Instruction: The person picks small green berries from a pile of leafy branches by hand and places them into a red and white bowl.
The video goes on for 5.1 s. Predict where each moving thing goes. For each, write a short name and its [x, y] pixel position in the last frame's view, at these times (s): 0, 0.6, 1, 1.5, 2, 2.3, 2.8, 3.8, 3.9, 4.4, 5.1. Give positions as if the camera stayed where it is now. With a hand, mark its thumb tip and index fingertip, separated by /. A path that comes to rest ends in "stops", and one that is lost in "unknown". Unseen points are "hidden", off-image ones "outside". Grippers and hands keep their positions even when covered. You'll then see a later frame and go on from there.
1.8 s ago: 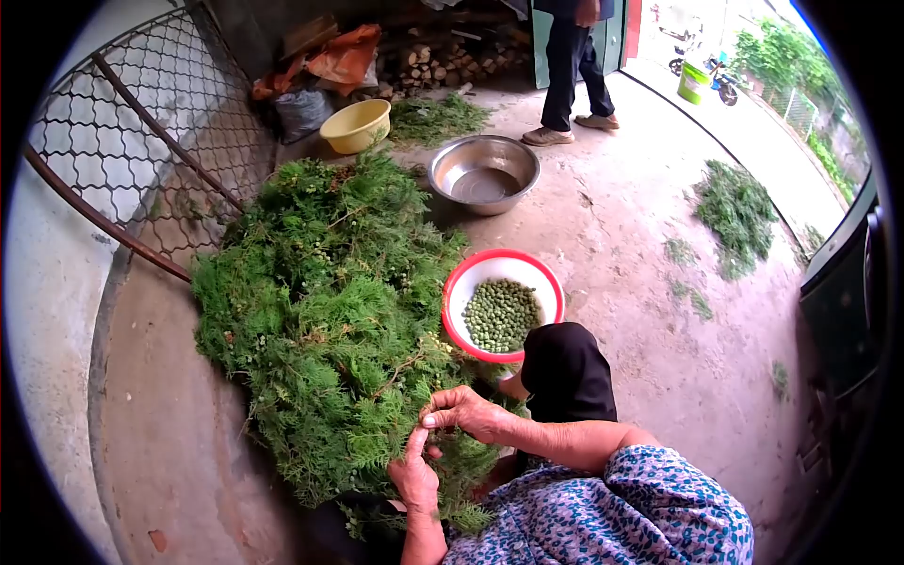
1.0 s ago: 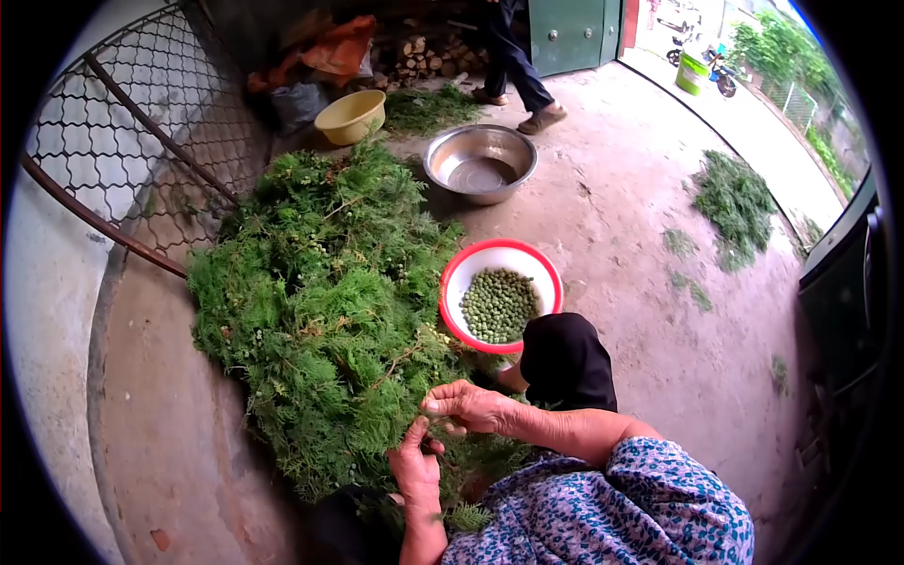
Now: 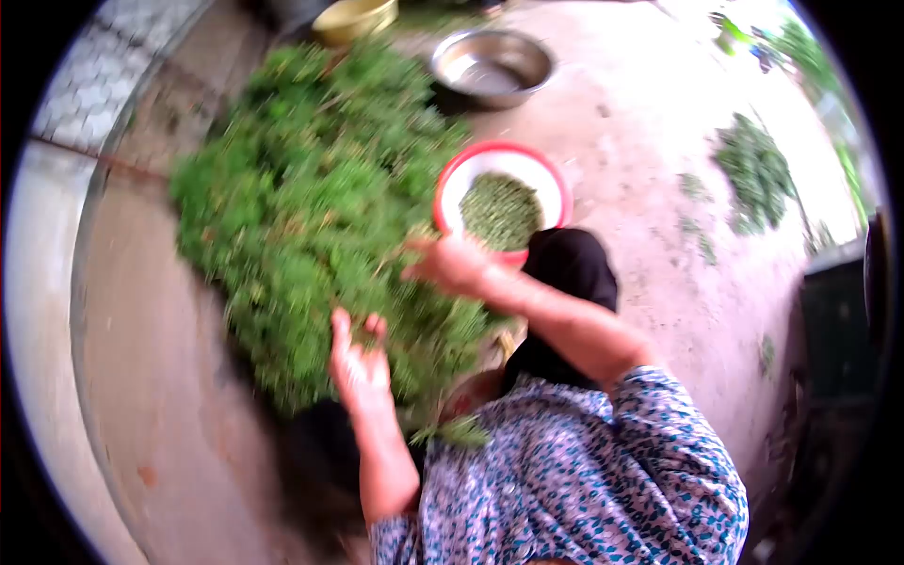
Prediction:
large leafy cypress branch: [412, 318] [434, 329] [424, 322] [354, 291] [344, 289] [347, 291] [363, 289] [367, 250] [352, 254] [402, 295] [432, 282]
left hand: [334, 315]/[346, 308] [427, 326]/[423, 317] [403, 329]/[400, 322] [299, 299]/[306, 292] [300, 294]/[312, 289] [302, 298]/[318, 289] [324, 292]/[330, 291] [386, 303]/[396, 300] [385, 301]/[397, 296] [406, 314]/[415, 312] [430, 321]/[428, 334]
right hand: [415, 276]/[415, 260] [422, 273]/[424, 264] [460, 212]/[461, 211] [478, 219]/[475, 209] [421, 334]/[419, 316] [425, 388]/[404, 360] [425, 327]/[421, 314] [420, 285]/[414, 286] [415, 295]/[406, 293] [443, 276]/[439, 267] [445, 286]/[441, 300]

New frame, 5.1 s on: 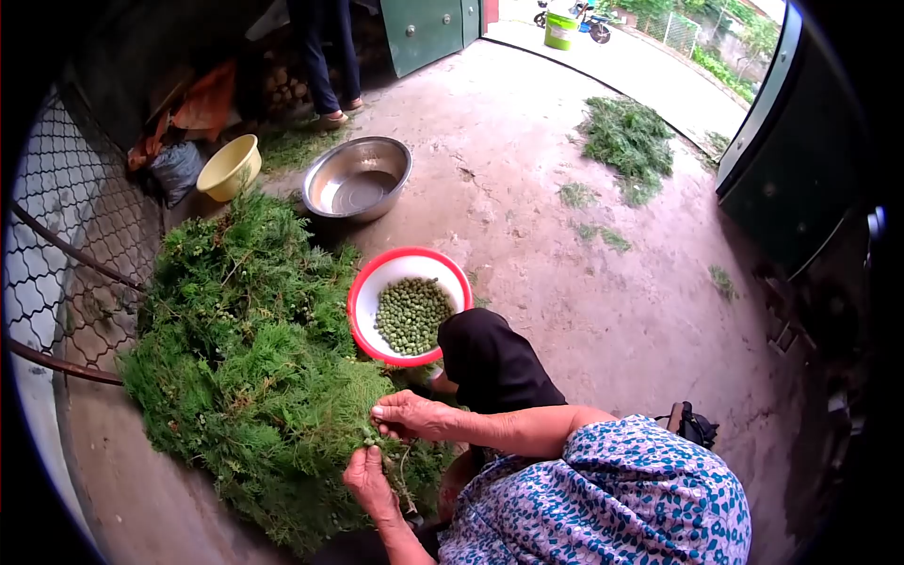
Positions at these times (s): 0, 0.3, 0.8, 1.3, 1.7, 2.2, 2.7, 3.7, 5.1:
large leafy cypress branch: [360, 415] [352, 432] [351, 451] [349, 460] [352, 442] [338, 433] [301, 441] [296, 478] [644, 141]
left hand: [374, 446]/[379, 456] [377, 448]/[380, 452] [379, 474]/[381, 475] [367, 475]/[377, 487] [379, 462]/[384, 478] [372, 462]/[372, 466] [352, 472]/[309, 468] [320, 483]/[323, 464] [343, 473]/[350, 465]
right hand: [371, 414]/[374, 426] [368, 451]/[362, 431] [370, 458]/[369, 459] [372, 470]/[375, 470] [377, 461]/[385, 464] [382, 432]/[384, 435] [418, 290]/[418, 290] [402, 509]/[384, 487] [584, 220]/[578, 225]

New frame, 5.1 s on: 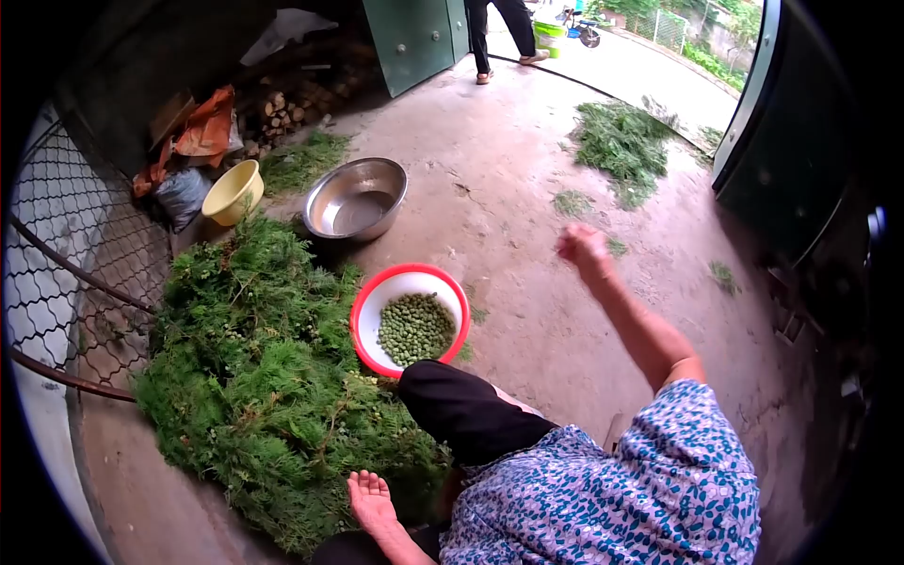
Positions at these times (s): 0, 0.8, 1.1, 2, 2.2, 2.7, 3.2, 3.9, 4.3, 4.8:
flat green cypress sprig: hidden hidden hidden [313, 460] [313, 460] [297, 433] [298, 452] [328, 444] [344, 466] [393, 411]
left hand: [346, 481]/[353, 474] [368, 499]/[376, 497] [368, 497]/[377, 495] [344, 476]/[337, 471] [351, 451]/[337, 443] [334, 437]/[329, 432] [311, 466]/[311, 456] [339, 481]/[336, 473] [363, 490]/[364, 483] [367, 485]/[364, 477]
right hand: [568, 225]/[564, 230] [390, 422]/[384, 417] [397, 438]/[390, 435] [421, 480]/[417, 477] [419, 480]/[416, 477] [356, 456]/[345, 449] [279, 527]/[281, 524] [349, 459]/[359, 443] [347, 430]/[342, 427] [404, 374]/[403, 373]

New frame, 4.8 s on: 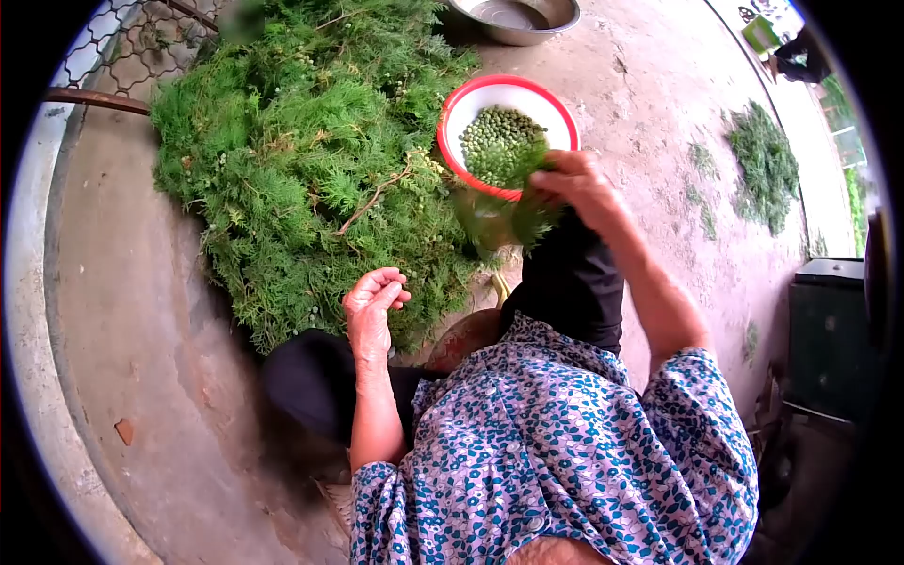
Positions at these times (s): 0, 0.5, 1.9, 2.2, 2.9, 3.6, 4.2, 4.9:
flat green cypress sprig: [503, 212] [689, 233] stops
small cypress sprig with berry cluster: hidden hidden [469, 286] [470, 297] [454, 246] [363, 272] [373, 262] [391, 273]
left hand: [396, 282]/[397, 271] [360, 291]/[360, 283] [316, 277]/[318, 271] [323, 270]/[324, 263] [350, 270]/[355, 262] [380, 283]/[372, 259] [390, 288]/[387, 274] [407, 282]/[407, 273]
right hand: [535, 179]/[532, 177] [736, 180]/[733, 173] [488, 283]/[497, 276] [487, 293]/[502, 284] [459, 255]/[464, 252] [392, 268]/[373, 247] [407, 265]/[392, 242] [399, 276]/[394, 252]

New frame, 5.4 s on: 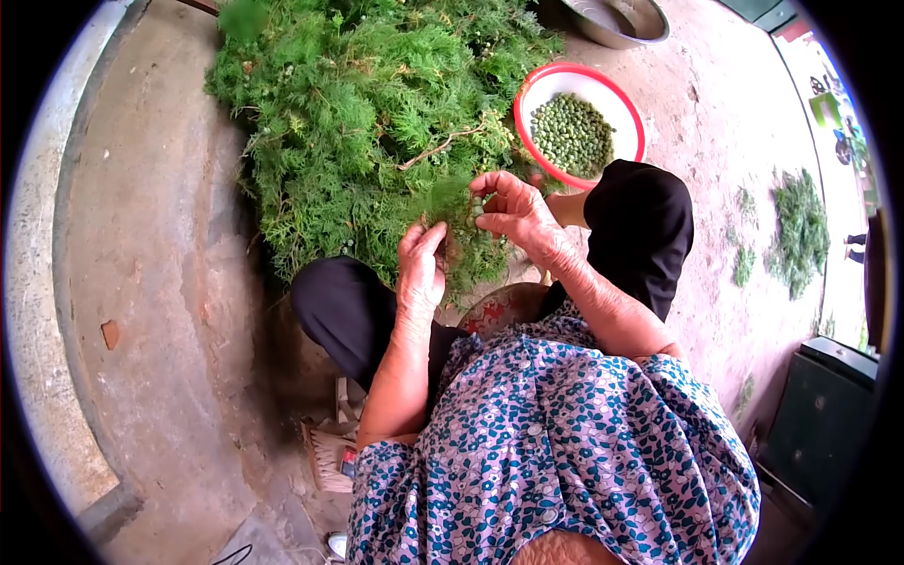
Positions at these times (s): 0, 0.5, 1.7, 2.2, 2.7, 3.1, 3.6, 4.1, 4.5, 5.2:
small cypress sprig with berry cluster: [452, 218] [442, 214] [445, 213] [435, 208] [430, 209] [431, 208] [430, 204] [463, 211] [510, 219] [539, 176]
left hand: [444, 226]/[447, 219] [457, 229]/[454, 224] [467, 231]/[469, 229] [454, 223]/[454, 224] [452, 225]/[455, 225] [453, 225]/[456, 226] [439, 229]/[452, 225] [462, 249]/[476, 249] [471, 240]/[472, 232] [377, 234]/[378, 228]
right hand: [480, 225]/[473, 193] [477, 239]/[459, 209] [472, 223]/[466, 228] [466, 230]/[463, 226] [477, 211]/[471, 216] [466, 229]/[466, 228] [593, 138]/[584, 138] [512, 197]/[490, 166] [553, 199]/[543, 188] [549, 169]/[549, 167]

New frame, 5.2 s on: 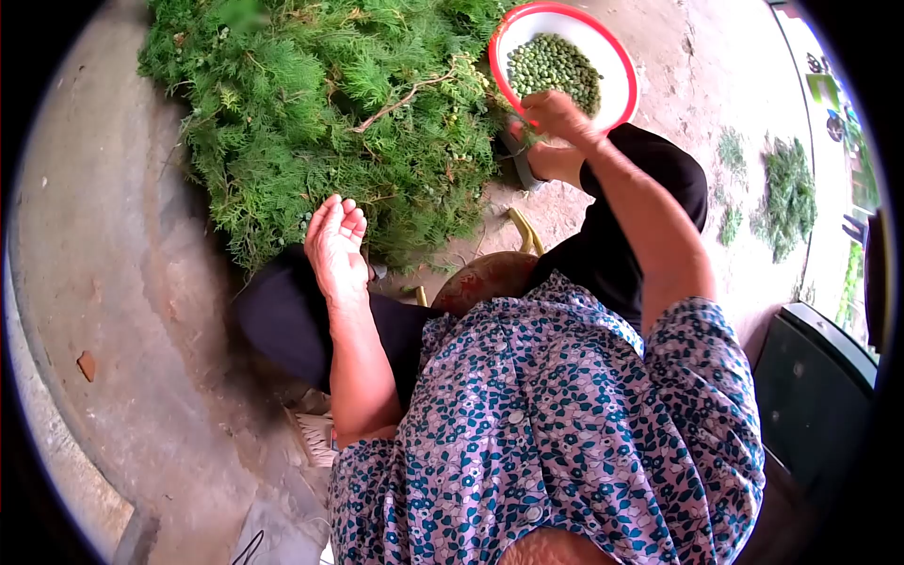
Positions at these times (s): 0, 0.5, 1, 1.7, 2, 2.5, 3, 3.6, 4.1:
thin cypress twig with berries: [441, 219] [426, 218] [387, 236] [200, 421] [319, 284] [352, 228] [351, 257] [360, 258] [353, 233]
left hand: [334, 204]/[335, 196] [320, 230]/[321, 224] [360, 213]/[362, 205] [339, 195]/[339, 175] [338, 187]/[339, 173] [352, 192]/[349, 186] [365, 196]/[374, 191] [350, 198]/[357, 199] [337, 200]/[344, 198]
right hand: [528, 118]/[528, 114] [477, 185]/[476, 190] [473, 166]/[466, 163] [407, 149]/[393, 142] [435, 159]/[424, 157] [437, 132]/[428, 114] [367, 206]/[359, 169] [397, 145]/[389, 145] [389, 220]/[387, 191]

